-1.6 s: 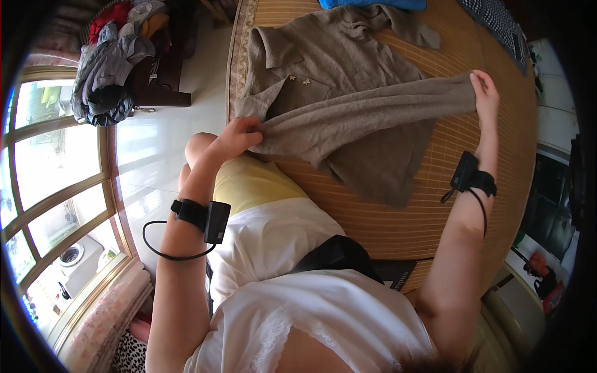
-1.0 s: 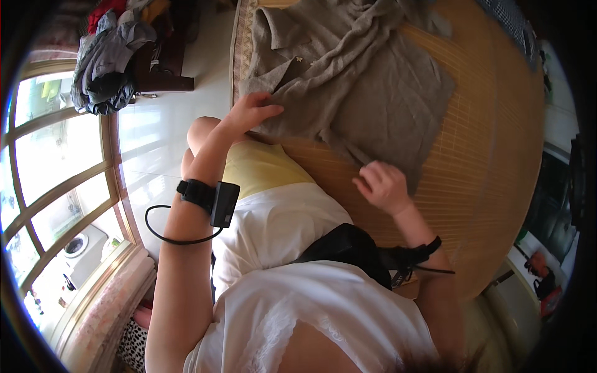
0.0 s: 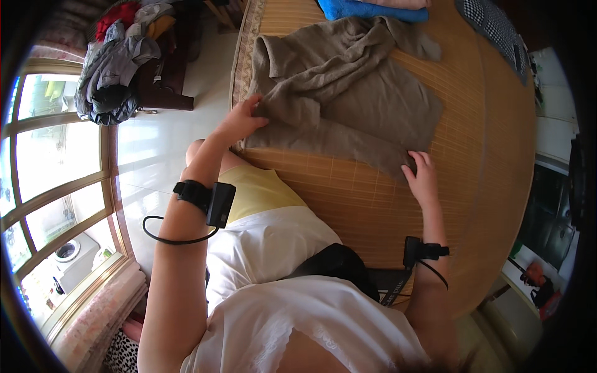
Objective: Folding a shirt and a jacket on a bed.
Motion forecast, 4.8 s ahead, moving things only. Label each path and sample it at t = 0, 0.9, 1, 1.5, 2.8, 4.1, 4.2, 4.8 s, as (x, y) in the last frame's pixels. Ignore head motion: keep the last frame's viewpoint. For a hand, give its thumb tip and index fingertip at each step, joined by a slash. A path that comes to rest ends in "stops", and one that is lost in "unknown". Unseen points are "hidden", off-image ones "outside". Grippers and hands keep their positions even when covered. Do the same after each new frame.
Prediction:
brown long-sleeved shirt: (340, 98) (324, 94) (341, 98) (348, 99) (341, 104) (338, 118) (339, 117) (312, 98)
left hand: (266, 113)/(260, 97) (300, 136)/(312, 114) (294, 132)/(300, 108) (275, 58)/(280, 48) (330, 126)/(339, 104) (337, 112)/(360, 94) (339, 116)/(359, 96) (281, 127)/(288, 112)
right hand: (404, 164)/(411, 149) (480, 113)/(472, 95) (435, 158)/(432, 146) (435, 110)/(445, 101) (414, 49)/(430, 44) (415, 148)/(431, 150) (414, 147)/(429, 151) (387, 95)/(398, 77)

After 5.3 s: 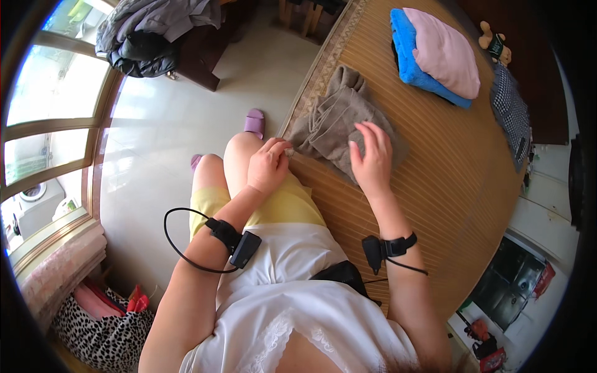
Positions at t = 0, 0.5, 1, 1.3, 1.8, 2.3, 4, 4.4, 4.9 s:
brown long-sleeved shirt: (343, 129) (352, 135) (363, 143) (382, 127) (469, 36) (439, 46) (452, 58) stops
lavender hooded padded jacket: (159, 16) (159, 16) (159, 16) (159, 16) (159, 16) (159, 16) (50, 96) (31, 225) hidden
right hand: (353, 144)/(359, 126) (388, 149)/(394, 142) (393, 171)/(392, 158) (399, 139)/(401, 119) (506, 53)/(500, 39) (438, 59)/(447, 49) (216, 139)/(212, 98) (96, 277)/(85, 260) unknown

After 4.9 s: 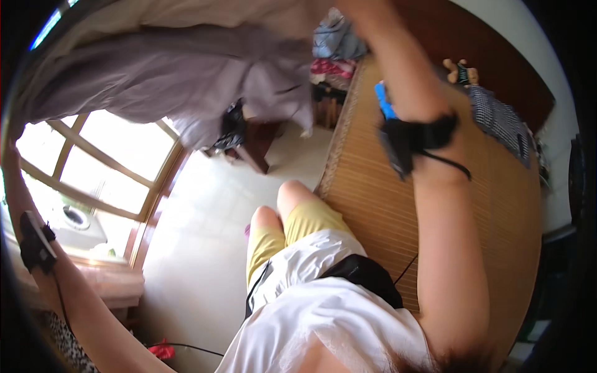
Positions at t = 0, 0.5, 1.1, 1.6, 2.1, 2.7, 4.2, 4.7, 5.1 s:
lavender hooded padded jacket: (187, 70) (403, 165) (400, 204) (407, 192) (414, 219) (406, 195) (385, 185) stops
left hand: (36, 78)/(36, 71) (239, 83)/(249, 80) (298, 179)/(300, 179) (326, 200)/(328, 202) (304, 174)/(300, 168) (304, 95)/(299, 87) (323, 216)/(328, 212) (325, 215)/(329, 214) (330, 218)/(334, 216)
right hand: outside (501, 243)/(507, 231) (406, 233)/(407, 222) (396, 169)/(399, 169) (407, 293)/(419, 282) (392, 256)/(403, 249) (403, 205)/(402, 192) (375, 192)/(385, 171) (375, 191)/(385, 171)

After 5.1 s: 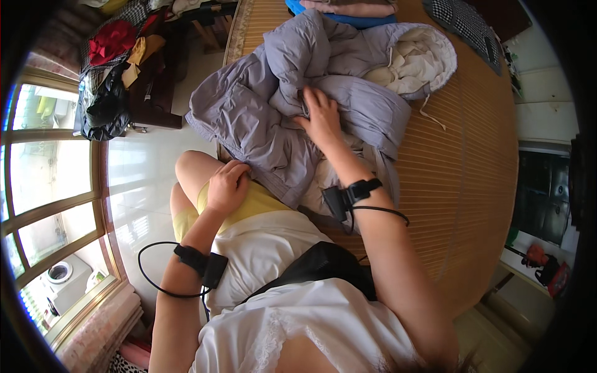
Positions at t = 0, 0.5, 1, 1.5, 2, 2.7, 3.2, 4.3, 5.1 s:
lavender hooded padded jacket: (312, 112) (331, 127) (325, 132) (328, 196) (329, 183) (324, 140) (350, 113) (347, 119) (337, 129)
left hand: (243, 176)/(248, 171) (257, 176)/(276, 145) (232, 138)/(238, 114) (220, 334)/(273, 315) (233, 353)/(303, 332) (266, 117)/(275, 74) (249, 23)/(252, 17) (214, 111)/(206, 101) (250, 131)/(249, 133)
right hand: (297, 118)/(306, 89) (447, 188)/(445, 189) (459, 202)/(452, 188) (284, 213)/(278, 170) (283, 246)/(252, 236) (433, 156)/(443, 158) (481, 102)/(482, 102) (316, 215)/(317, 188) (349, 213)/(358, 197)

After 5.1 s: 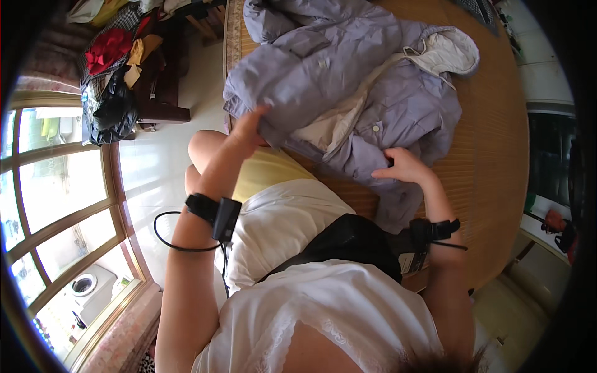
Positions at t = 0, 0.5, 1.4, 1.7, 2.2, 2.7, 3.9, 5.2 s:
lavender hooded padded jacket: (354, 93) (352, 98) (330, 76) (309, 70) (319, 69) (332, 81) (354, 88) (343, 80)
left hand: (267, 105)/(266, 110) (291, 129)/(288, 124) (242, 88)/(253, 86) (247, 85)/(269, 89) (247, 65)/(266, 74) (251, 87)/(265, 88) (305, 123)/(311, 125) (319, 124)/(324, 125)
right hand: (376, 178)/(381, 162) (338, 171)/(327, 160) (311, 85)/(317, 82) (276, 87)/(270, 91) (275, 76)/(272, 85) (283, 69)/(285, 57) (378, 162)/(377, 159) (348, 132)/(344, 135)

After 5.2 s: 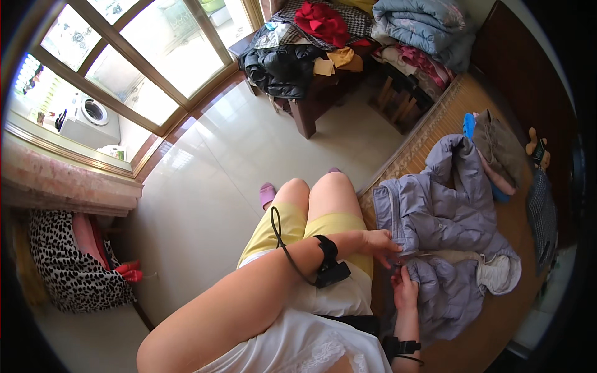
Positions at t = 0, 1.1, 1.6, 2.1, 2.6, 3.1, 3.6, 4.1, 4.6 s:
left hand: (402, 249)/(402, 251) (402, 254)/(399, 256) (391, 234)/(394, 240) (389, 238)/(391, 243) (400, 242)/(396, 243) (402, 243)/(399, 244) unknown
right hand: (407, 268)/(401, 267) (410, 265)/(405, 263) (401, 255)/(398, 250) (400, 254)/(399, 249) (389, 260)/(388, 252) stops

